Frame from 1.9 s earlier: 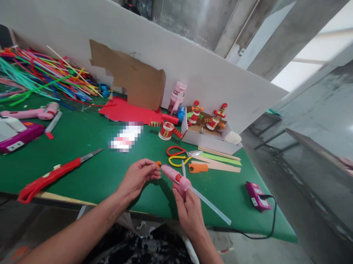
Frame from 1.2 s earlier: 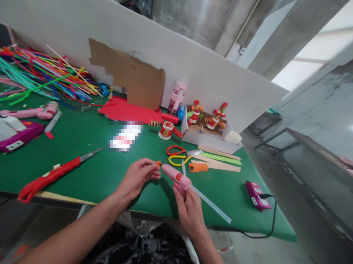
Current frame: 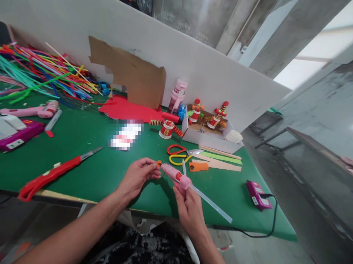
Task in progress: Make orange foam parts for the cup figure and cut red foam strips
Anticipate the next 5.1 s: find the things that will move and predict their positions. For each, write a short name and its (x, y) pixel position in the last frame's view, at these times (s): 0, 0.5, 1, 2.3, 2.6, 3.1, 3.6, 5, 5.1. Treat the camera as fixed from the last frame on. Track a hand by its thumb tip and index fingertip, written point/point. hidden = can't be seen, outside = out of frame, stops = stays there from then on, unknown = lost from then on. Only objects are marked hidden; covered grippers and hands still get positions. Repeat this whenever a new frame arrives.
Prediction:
pink hot glue gun: (177, 177) (177, 176) (178, 176) (178, 176) (181, 174) (182, 173) (181, 173) (229, 183) (228, 179)
small orange foam disc: (159, 163) (159, 163) (159, 164) (159, 164) (159, 164) (157, 162) (159, 163) (155, 145) (156, 138)
left hand: (162, 165)/(156, 164) (162, 165)/(156, 165) (162, 165)/(156, 165) (162, 165)/(157, 166) (162, 165)/(156, 165) (159, 164)/(154, 163) (160, 164)/(155, 163) (156, 148)/(151, 147) (158, 141)/(152, 140)
right hand: (176, 188)/(172, 178) (176, 187)/(172, 178) (177, 188)/(173, 178) (176, 188)/(173, 177) (179, 185)/(175, 183) (182, 179)/(175, 185) (179, 183)/(175, 183) (231, 179)/(233, 188) (225, 170)/(224, 175)

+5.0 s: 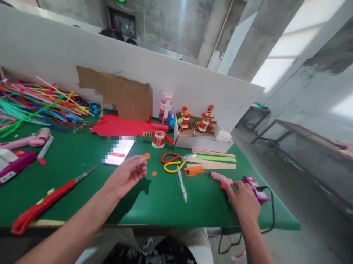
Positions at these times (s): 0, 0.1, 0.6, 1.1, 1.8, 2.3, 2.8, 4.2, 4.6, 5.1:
small orange foam disc: (147, 155) (146, 149) (154, 135) (155, 140) (151, 148) (148, 147) (151, 145) (153, 141) (155, 143) (162, 140)
left hand: (147, 158)/(143, 158) (148, 151)/(143, 151) (157, 136)/(150, 136) (158, 142)/(152, 142) (152, 144)/(149, 143) (150, 147)/(146, 147) (152, 147)/(148, 146) (151, 141)/(150, 143) (151, 141)/(152, 144) (156, 135)/(152, 137)
right hand: (224, 177)/(228, 185) (216, 169)/(217, 174) (157, 137)/(157, 137) (155, 142)/(157, 144) (154, 149)/(151, 152) (150, 148)/(151, 150) (152, 146)/(153, 149) (157, 141)/(156, 142) (157, 144)/(156, 147) (164, 140)/(163, 143)

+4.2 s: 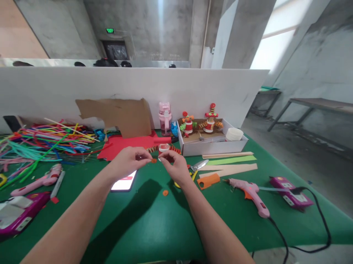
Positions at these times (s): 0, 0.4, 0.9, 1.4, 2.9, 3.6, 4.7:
small orange foam disc: (154, 160) (157, 162) (163, 157) (163, 156) (165, 140) hidden (167, 140)
left hand: (152, 161)/(151, 162) (152, 160)/(154, 163) (156, 154)/(153, 156) (162, 157)/(161, 157) (165, 139)/(164, 143) (162, 141)/(163, 143) (147, 139)/(149, 136)
right hand: (159, 158)/(158, 159) (160, 162)/(159, 165) (165, 157)/(166, 160) (165, 157)/(165, 158) (166, 144)/(162, 138) (163, 142)/(163, 139) (167, 136)/(164, 136)

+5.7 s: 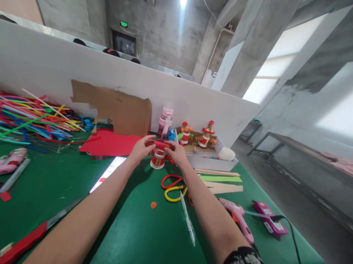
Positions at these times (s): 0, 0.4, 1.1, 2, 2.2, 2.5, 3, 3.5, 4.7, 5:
pink hot glue gun: (236, 211) (236, 211) (236, 211) (236, 211) (236, 211) (236, 211) (236, 211) (236, 211) (185, 154) (186, 155)
left hand: (156, 145)/(156, 137) (155, 148)/(156, 138) (156, 147)/(157, 139) (140, 164)/(143, 162) (145, 168)/(145, 169) (146, 169)/(147, 171) (150, 164)/(151, 164) (162, 139)/(162, 134) (162, 147)/(162, 143) (163, 150)/(165, 147)
right hand: (164, 148)/(162, 141) (165, 149)/(166, 140) (165, 149)/(163, 142) (143, 208)/(140, 221) (143, 208)/(143, 217) (144, 204)/(144, 222) (209, 220)/(203, 220) (242, 215)/(244, 220) (185, 159)/(182, 158) (186, 162)/(184, 161)

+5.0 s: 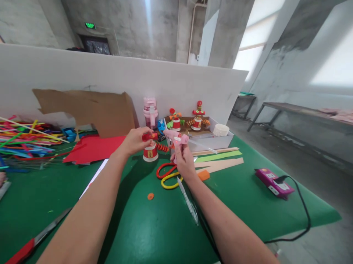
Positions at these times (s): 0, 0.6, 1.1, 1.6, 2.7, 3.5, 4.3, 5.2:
pink hot glue gun: (176, 139) (172, 141) (172, 142) (167, 146) (161, 150) (164, 149) stops
right hand: (176, 144)/(174, 144) (169, 147)/(170, 146) (170, 148)/(170, 145) (165, 154)/(163, 149) (167, 156)/(163, 152) (168, 155)/(164, 151) (168, 154)/(164, 152) (168, 155)/(163, 147)

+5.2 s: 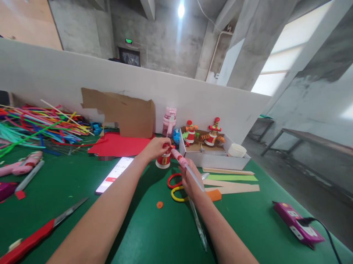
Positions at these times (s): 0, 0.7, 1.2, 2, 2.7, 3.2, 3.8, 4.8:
pink hot glue gun: (179, 158) (198, 152) (197, 153) (197, 152) (198, 152) (198, 152) stops
left hand: (167, 147)/(170, 148) (170, 142)/(171, 142) (171, 148)/(171, 144) (169, 147)/(170, 141) (169, 142)/(168, 142) (170, 144)/(169, 143) (169, 147)/(168, 144) (148, 140)/(148, 137)
right hand: (182, 166)/(178, 158) (196, 160)/(194, 155) (195, 160)/(194, 152) (196, 160)/(194, 153) stops

